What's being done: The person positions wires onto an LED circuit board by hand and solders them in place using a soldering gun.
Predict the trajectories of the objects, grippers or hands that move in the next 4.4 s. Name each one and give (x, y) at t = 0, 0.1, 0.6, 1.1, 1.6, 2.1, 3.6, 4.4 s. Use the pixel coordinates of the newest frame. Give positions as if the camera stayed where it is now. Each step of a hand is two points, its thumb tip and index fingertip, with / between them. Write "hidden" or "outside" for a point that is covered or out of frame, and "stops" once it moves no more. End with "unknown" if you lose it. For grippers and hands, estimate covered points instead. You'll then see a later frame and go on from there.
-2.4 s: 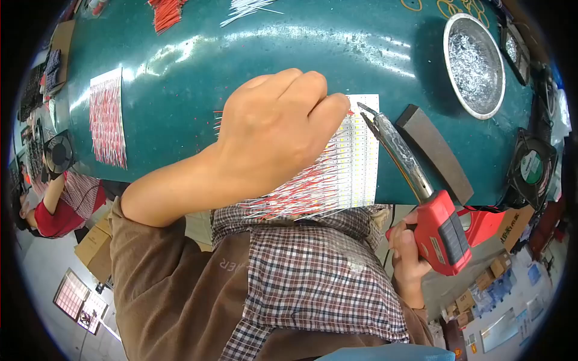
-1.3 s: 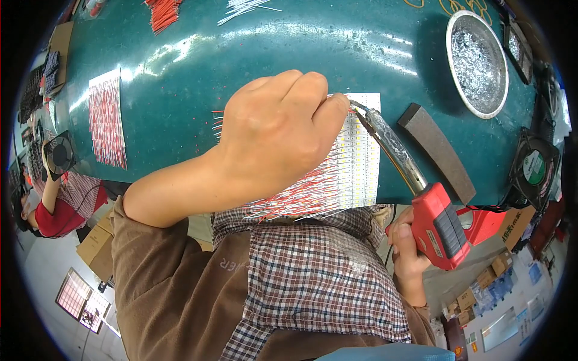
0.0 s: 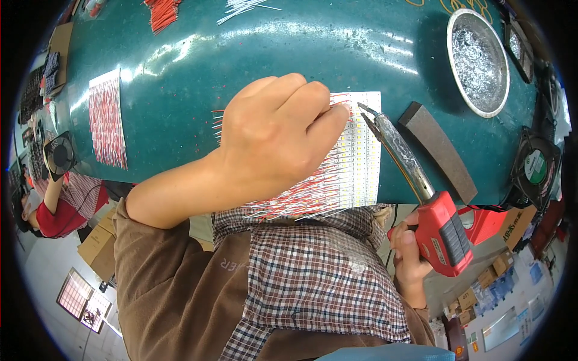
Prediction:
red soldering gun: (436, 220) (436, 219) (434, 218) (445, 220) (447, 223) (435, 223) (507, 216) (430, 228)
small bunch of red wires: (331, 106) (330, 106) (338, 111) (346, 116) (354, 122) hidden (340, 126) (349, 122)
left hand: (314, 121)/(343, 107) (314, 121)/(342, 106) (317, 122)/(343, 107) (315, 124)/(342, 106) (320, 120)/(343, 112) (317, 125)/(343, 115) (327, 126)/(330, 119) (320, 126)/(337, 122)
right hand: (402, 231)/(407, 217) (402, 229)/(405, 218) (400, 227)/(401, 227) (408, 228)/(409, 225) (410, 232)/(412, 224) (401, 234)/(404, 225) (481, 207)/(489, 192) (391, 239)/(398, 225)

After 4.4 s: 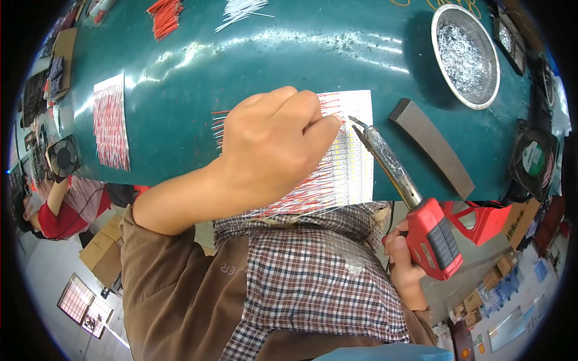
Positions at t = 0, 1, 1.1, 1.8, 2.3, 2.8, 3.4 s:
right hand: (390, 239)/(397, 224) (398, 234)/(400, 236) (394, 237)/(396, 233) (395, 239)/(398, 231) (393, 237)/(395, 240) (399, 238)/(398, 240) (393, 243)/(399, 230)

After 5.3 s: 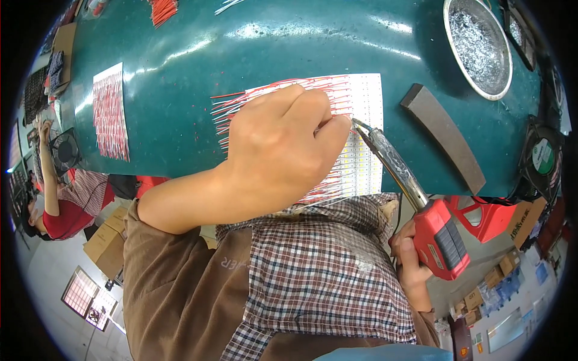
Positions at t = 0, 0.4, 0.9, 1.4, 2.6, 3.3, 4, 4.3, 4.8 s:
red soldering gun: (435, 227) (440, 230) (444, 234) (435, 232) (448, 229) (463, 226) (460, 234) (462, 234) (458, 238)
small bunch of red wires: hidden hidden hidden hidden hidden (183, 17) (180, 28) (182, 23) (347, 132)
left hand: (321, 127)/(342, 118) (319, 128)/(341, 119) (320, 132)/(342, 122) (325, 132)/(343, 123) (328, 137)/(341, 124) (180, 21)/(172, 20) (183, 34)/(185, 27) (183, 35)/(192, 27) (314, 128)/(328, 121)
right hand: (398, 239)/(399, 240) (401, 240)/(402, 240) (407, 243)/(409, 237) (398, 243)/(403, 232) (414, 236)/(415, 231) (428, 233)/(429, 226) (429, 236)/(425, 232) (429, 239)/(428, 232) (423, 244)/(422, 238)

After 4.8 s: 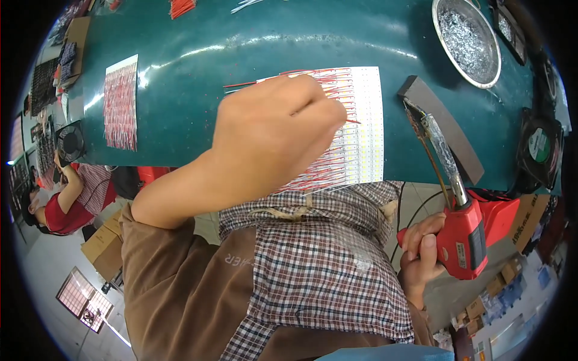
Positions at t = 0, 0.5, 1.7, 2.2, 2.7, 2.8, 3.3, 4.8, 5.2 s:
red soldering gun: (461, 227) (439, 230) (439, 226) (444, 230) (439, 232) stops
small bunch of red wires: (350, 121) (354, 121) hidden (359, 134) (352, 126) (352, 126) hidden hidden hidden
left hand: (319, 118)/(332, 110) (326, 129)/(347, 119) (330, 137)/(351, 119) (333, 134)/(350, 122) (330, 134)/(354, 123) (330, 135)/(353, 124) (330, 137)/(351, 125) (322, 137)/(350, 128) (321, 139)/(349, 128)
right hand: (427, 235)/(426, 230) (403, 240)/(408, 224) (402, 238)/(405, 236) (409, 239)/(410, 234) (402, 243)/(405, 235) (401, 242)/(404, 237) (400, 241)/(402, 237) (401, 244)/(402, 243) (403, 242)/(403, 242)

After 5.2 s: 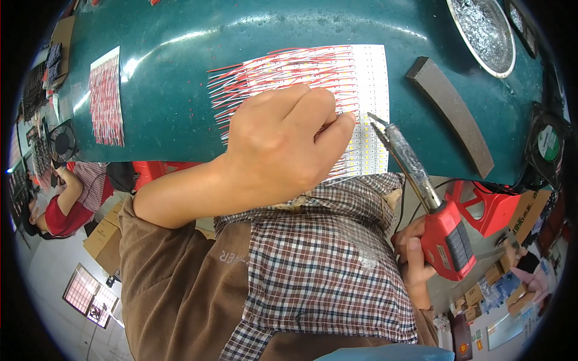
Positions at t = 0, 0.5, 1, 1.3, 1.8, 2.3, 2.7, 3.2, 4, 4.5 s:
red soldering gun: (444, 228) (405, 208) (407, 181) (385, 172) (425, 205) (455, 227) (442, 238) (434, 232) (450, 232) (482, 170)
small bunch of red wires: hidden hidden hidden hidden (364, 200) (355, 143) (355, 130) (360, 133) (368, 138) (384, 162)
left hand: (320, 125)/(352, 114) (310, 122)/(330, 118) (307, 111)/(312, 108) (314, 137)/(311, 133) (351, 204)/(358, 200) (332, 146)/(351, 141) (327, 130)/(350, 124) (327, 134)/(351, 126) (335, 134)/(361, 129) (371, 171)/(367, 159)
right hand: (406, 237)/(407, 236) (388, 222)/(403, 215) (382, 208)/(404, 201) (352, 204)/(400, 185) (357, 209)/(384, 190) (396, 226)/(422, 205) (398, 244)/(412, 226) (396, 240)/(404, 227) (404, 232)/(419, 217) (386, 172)/(438, 141)

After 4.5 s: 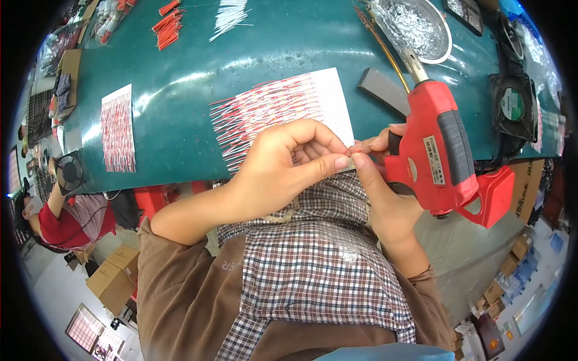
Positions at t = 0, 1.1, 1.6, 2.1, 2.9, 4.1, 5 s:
red soldering gun: (433, 135) (439, 127) (448, 165) (427, 215) (418, 211) (487, 197) (441, 217)
small bunch of red wires: (350, 153) (353, 158) (328, 144) (328, 139) hidden hidden (328, 141)
left hand: (341, 163)/(337, 156) (345, 167)/(342, 158) (305, 153)/(321, 142) (305, 146)/(322, 135) (303, 145)/(321, 134) (303, 150)/(315, 139) (304, 150)/(324, 136)
right hand: (354, 162)/(387, 124) (360, 161)/(394, 121) (387, 185)/(411, 156) (391, 233)/(399, 211) (387, 226)/(390, 228) (454, 201)/(453, 192) (410, 231)/(416, 208)

